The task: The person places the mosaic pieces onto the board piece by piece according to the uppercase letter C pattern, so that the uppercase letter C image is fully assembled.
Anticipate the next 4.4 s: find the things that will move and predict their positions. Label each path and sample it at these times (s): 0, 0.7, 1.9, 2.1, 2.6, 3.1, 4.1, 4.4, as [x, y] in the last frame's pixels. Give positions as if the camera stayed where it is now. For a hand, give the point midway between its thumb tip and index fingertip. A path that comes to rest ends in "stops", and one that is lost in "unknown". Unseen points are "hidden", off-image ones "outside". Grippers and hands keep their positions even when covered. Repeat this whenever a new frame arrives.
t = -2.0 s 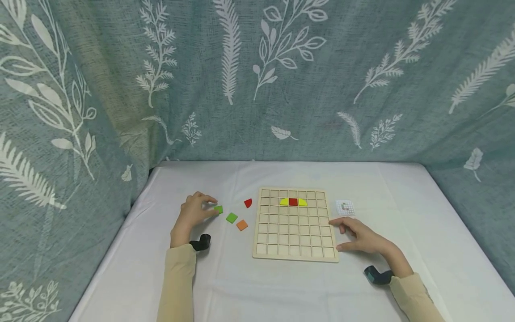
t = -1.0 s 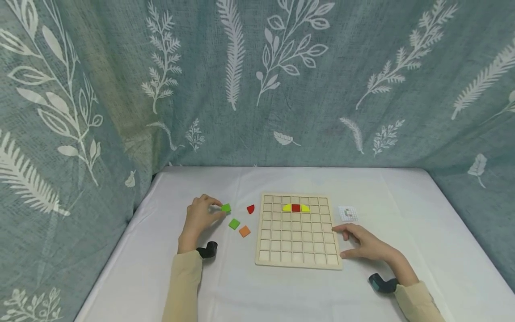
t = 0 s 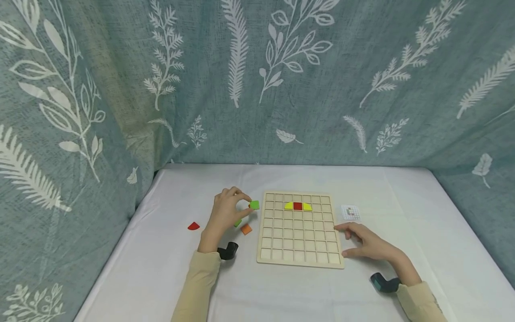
green square tile: [254, 205] [272, 214] [286, 212] stops
left hand: [243, 205] [260, 213] [275, 210] [276, 210] [278, 212] [270, 212] [242, 217] [233, 218]

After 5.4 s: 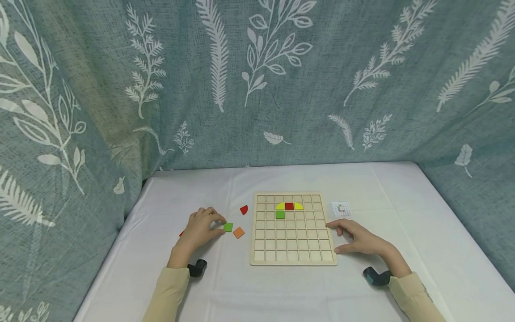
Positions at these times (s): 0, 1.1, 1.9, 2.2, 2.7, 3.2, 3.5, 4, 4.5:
green square tile: [228, 227] [245, 222] [261, 224] [266, 224] [275, 224] [279, 223] stops
left hand: [216, 225] [233, 220] [249, 221] [254, 222] [263, 222] [268, 221] [268, 222] [266, 221] [257, 217]

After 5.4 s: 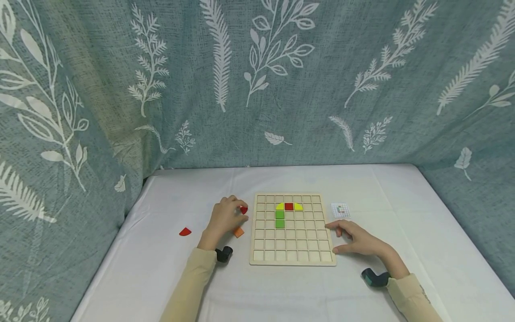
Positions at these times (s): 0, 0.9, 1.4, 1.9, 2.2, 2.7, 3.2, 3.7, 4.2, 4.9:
red quarter-circle tile: [244, 210] [243, 209] [246, 212] [255, 217] [263, 222] [270, 229] [277, 233] stops
left hand: [238, 211] [233, 210] [235, 211] [244, 216] [251, 220] [259, 226] [265, 231] [265, 230] [268, 229] [258, 227]

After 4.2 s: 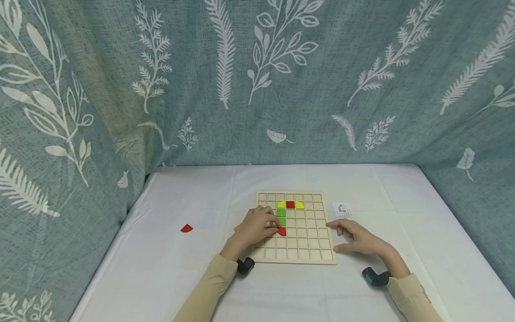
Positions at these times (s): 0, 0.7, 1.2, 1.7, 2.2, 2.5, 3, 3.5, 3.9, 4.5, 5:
orange square tile: [240, 230] [240, 230] [240, 230] [240, 230] [238, 228] [238, 229] [248, 226] [259, 227] [270, 227] [282, 230] [290, 231]
left hand: [269, 227] [260, 225] [247, 226] [233, 227] [229, 228] [228, 228] [238, 226] [250, 226] [260, 227] [272, 228] [279, 228]

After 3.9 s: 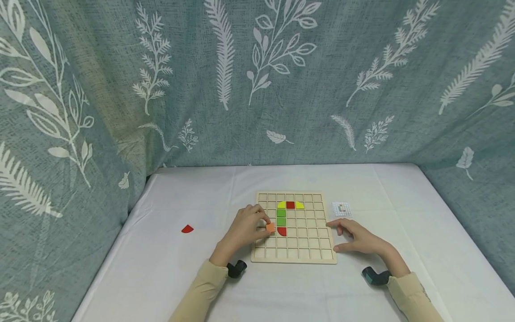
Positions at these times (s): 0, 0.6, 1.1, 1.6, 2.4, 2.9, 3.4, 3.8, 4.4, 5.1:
orange square tile: [270, 227] [282, 230] [291, 231] stops
left hand: [260, 227] [272, 228] [279, 228] [281, 229] [273, 226] [257, 224] [236, 225] [218, 228] [190, 227] [181, 227]

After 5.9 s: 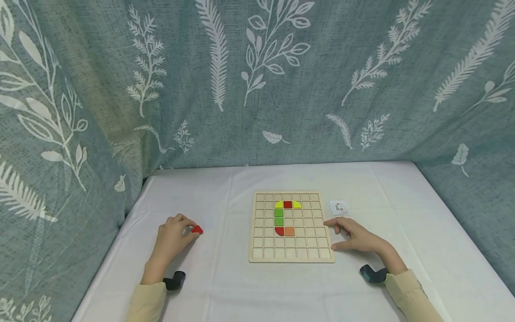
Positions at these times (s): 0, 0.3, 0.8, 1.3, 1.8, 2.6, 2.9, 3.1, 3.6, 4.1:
red quarter-circle tile: [197, 230] [206, 228] [219, 229] [232, 230] [245, 231] [271, 236] [282, 235] [286, 235] [294, 232] [295, 232]
left hand: [190, 228] [198, 227] [212, 228] [223, 229] [236, 230] [262, 234] [271, 233] [276, 233] [283, 231] [284, 229]

